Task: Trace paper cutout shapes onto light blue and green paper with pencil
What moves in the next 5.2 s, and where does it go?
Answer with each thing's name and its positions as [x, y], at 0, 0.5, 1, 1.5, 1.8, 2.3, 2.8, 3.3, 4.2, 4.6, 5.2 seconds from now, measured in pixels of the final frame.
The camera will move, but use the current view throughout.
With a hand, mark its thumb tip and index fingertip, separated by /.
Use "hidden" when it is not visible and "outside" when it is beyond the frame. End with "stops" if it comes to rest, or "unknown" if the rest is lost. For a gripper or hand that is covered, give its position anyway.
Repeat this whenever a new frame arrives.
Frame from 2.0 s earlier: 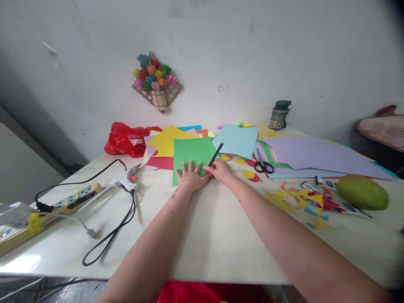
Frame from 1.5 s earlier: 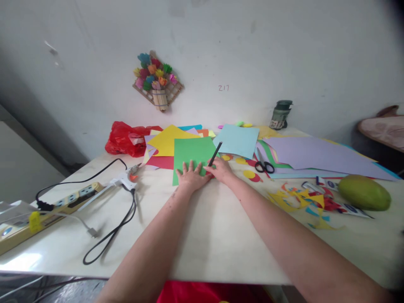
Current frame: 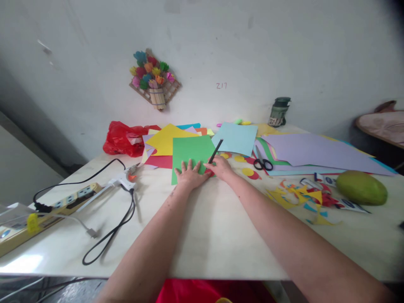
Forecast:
right hand: [205, 164]/[207, 163] [204, 164]/[206, 164] [205, 164]/[208, 164] [207, 163]/[208, 163] [208, 163]/[209, 163] [209, 163]/[210, 163] [210, 163]/[212, 163] [211, 163]/[213, 163] stops

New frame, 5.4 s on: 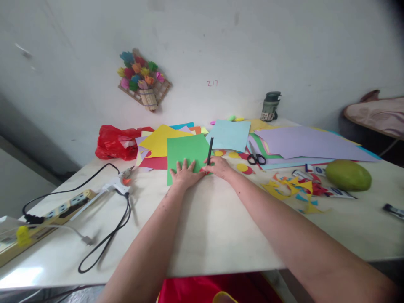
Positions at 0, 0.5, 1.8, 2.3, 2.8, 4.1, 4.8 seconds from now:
black pencil: [210, 151] [210, 152] [212, 150] [214, 149] [218, 149] [214, 157] [216, 155]
red paper circle cutout: [205, 172] [205, 172] [205, 172] [205, 172] [205, 172] [196, 172] [199, 172]
right hand: [203, 168]/[205, 166] [202, 169]/[204, 166] [207, 166]/[207, 163] [208, 164]/[208, 162] [207, 160]/[208, 160] [203, 158]/[201, 157] [206, 159]/[205, 161]

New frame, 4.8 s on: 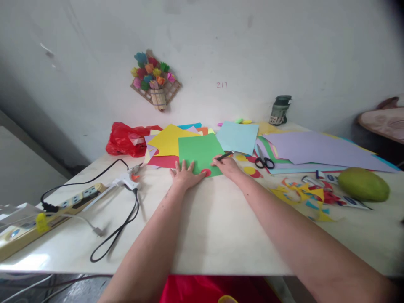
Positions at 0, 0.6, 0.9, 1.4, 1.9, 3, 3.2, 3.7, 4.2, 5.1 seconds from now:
black pencil: [223, 157] [227, 156] [227, 156] [227, 156] [226, 155] [225, 155] [221, 152] [217, 152] stops
right hand: [214, 160]/[213, 161] [212, 156]/[211, 158] [212, 157]/[211, 159] [211, 158]/[210, 160] [211, 158]/[209, 160] [209, 162]/[209, 163] [207, 161]/[208, 165] [205, 161]/[206, 164] stops

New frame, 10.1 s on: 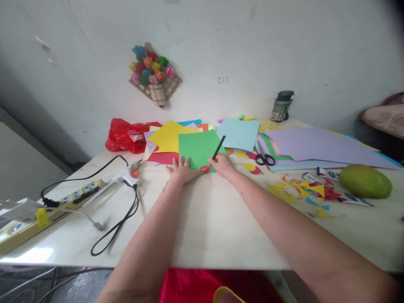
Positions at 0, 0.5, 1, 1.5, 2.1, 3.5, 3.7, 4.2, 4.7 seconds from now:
right hand: [209, 159]/[210, 161] [210, 160]/[210, 161] [210, 161]/[210, 162] [209, 162]/[209, 164] [206, 164]/[207, 164] stops

